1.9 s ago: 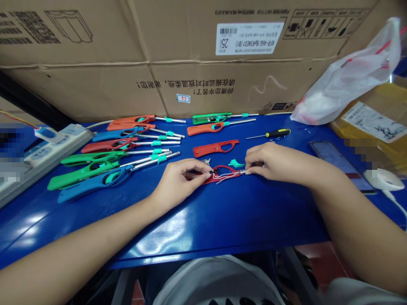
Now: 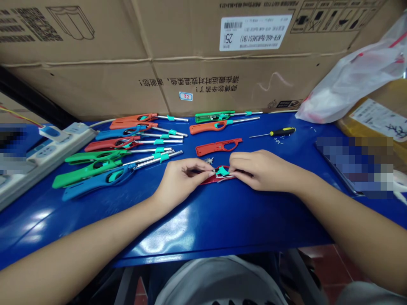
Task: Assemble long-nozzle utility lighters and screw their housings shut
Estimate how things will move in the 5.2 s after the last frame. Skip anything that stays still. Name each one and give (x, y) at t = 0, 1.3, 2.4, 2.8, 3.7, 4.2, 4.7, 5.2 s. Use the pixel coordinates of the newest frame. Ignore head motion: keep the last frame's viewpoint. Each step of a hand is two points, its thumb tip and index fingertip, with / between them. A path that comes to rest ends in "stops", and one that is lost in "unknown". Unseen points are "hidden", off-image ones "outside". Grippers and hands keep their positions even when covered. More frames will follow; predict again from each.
right hand: (233, 174)/(236, 177) (233, 173)/(232, 175) (244, 175)/(242, 177) (245, 179)/(243, 178) (252, 174)/(247, 174) (256, 172)/(253, 177) (253, 172)/(252, 175) (253, 172)/(248, 177)

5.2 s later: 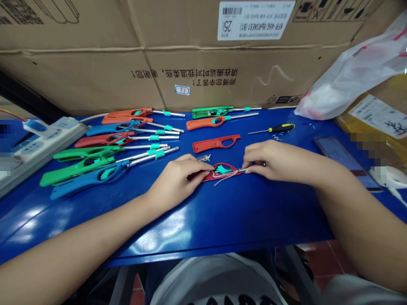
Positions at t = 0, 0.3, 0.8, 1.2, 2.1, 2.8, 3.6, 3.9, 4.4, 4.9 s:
left hand: (207, 172)/(216, 170) (208, 172)/(216, 170) (208, 172)/(216, 170) (208, 173)/(216, 170) (204, 182)/(218, 169) (211, 184)/(221, 178) (209, 180)/(223, 176) (208, 179)/(224, 178) (208, 179)/(219, 167) (209, 179)/(220, 163)
right hand: (250, 169)/(246, 175) (251, 169)/(249, 175) (251, 169)/(251, 175) (250, 168)/(251, 175) (232, 172)/(230, 172) (232, 168)/(236, 173) (231, 169)/(233, 175) (230, 171)/(233, 176) (230, 172)/(234, 176) (235, 169)/(237, 178)

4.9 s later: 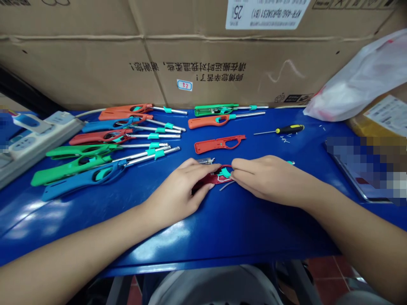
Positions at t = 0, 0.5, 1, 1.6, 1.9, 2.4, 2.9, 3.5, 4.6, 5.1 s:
right hand: (240, 174)/(241, 182) (236, 174)/(239, 178) (232, 175)/(235, 180) (228, 178)/(236, 181) (230, 175)/(235, 179) (227, 177)/(231, 179) (229, 172)/(230, 176) (228, 175)/(226, 174) (228, 176)/(228, 175) (228, 179)/(229, 175)

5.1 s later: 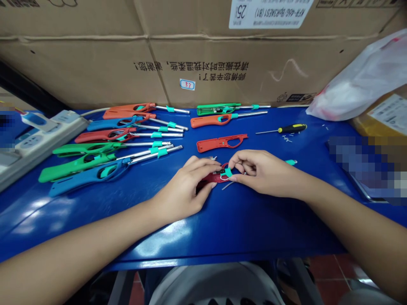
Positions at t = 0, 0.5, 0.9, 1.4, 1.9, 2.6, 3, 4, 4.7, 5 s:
clear gas cartridge: (212, 158) (212, 158) (212, 158) (212, 158) (212, 158) (212, 158) (201, 160) (210, 164) stops
left hand: (214, 183)/(227, 171) (215, 181)/(225, 169) (215, 181)/(231, 172) (214, 181)/(228, 171) (214, 180)/(227, 175) (214, 180)/(224, 176) (202, 163)/(204, 158) (206, 164)/(215, 162) stops
right hand: (231, 177)/(231, 173) (232, 172)/(229, 173) (232, 174)/(234, 173) (233, 170)/(240, 172) (244, 170)/(243, 171) (243, 176)/(239, 179) (233, 180)/(228, 181) (229, 162)/(229, 166) (229, 167)/(227, 172) (229, 167)/(228, 172)

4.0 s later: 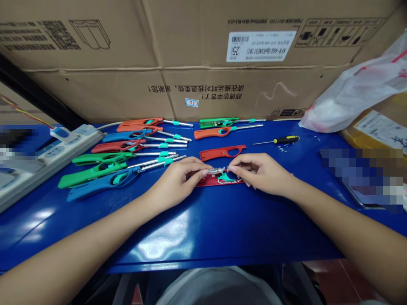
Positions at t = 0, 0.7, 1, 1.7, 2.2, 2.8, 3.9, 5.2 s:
left hand: (208, 171)/(217, 170) (210, 171)/(217, 172) (210, 172)/(217, 172) (212, 173)/(217, 171) (214, 176)/(219, 173) (211, 174)/(217, 168) (208, 181)/(219, 177) (209, 177)/(211, 178)
right hand: (229, 170)/(229, 174) (229, 175)/(228, 179) (229, 175)/(228, 179) (226, 173)/(226, 177) (226, 174)/(226, 178) (226, 172)/(227, 177) (244, 183)/(248, 179) (237, 179)/(243, 175)

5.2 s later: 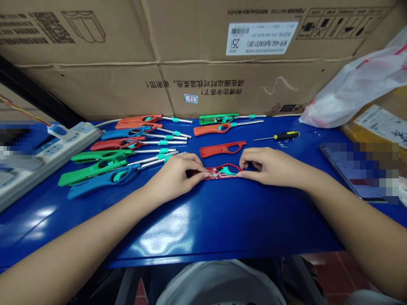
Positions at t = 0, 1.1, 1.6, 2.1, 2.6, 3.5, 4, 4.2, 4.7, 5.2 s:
teal plastic trigger: (226, 171) (226, 170) (225, 170) (225, 170) (230, 164) (226, 169) (227, 168) (227, 168) (227, 168) hidden
red housing cover half: (223, 148) (223, 148) (222, 149) (220, 157) (217, 168) (216, 171) (217, 171) (216, 171) (217, 172) (219, 167)
left hand: (210, 173)/(212, 174) (213, 184)/(228, 176) (207, 165)/(213, 158) (203, 166)/(212, 154) (204, 176)/(207, 169) (206, 179)/(210, 170) (206, 179)/(208, 173) (206, 179)/(208, 172) (208, 181)/(210, 173) (210, 175)/(213, 167)
right hand: (238, 175)/(244, 171) (246, 170)/(249, 169) (242, 156)/(237, 153) (236, 151)/(236, 152) (229, 173)/(222, 160) (228, 177)/(223, 166) (228, 176)/(224, 165) (230, 175)/(223, 166) (230, 177)/(223, 165) (232, 173)/(225, 164)

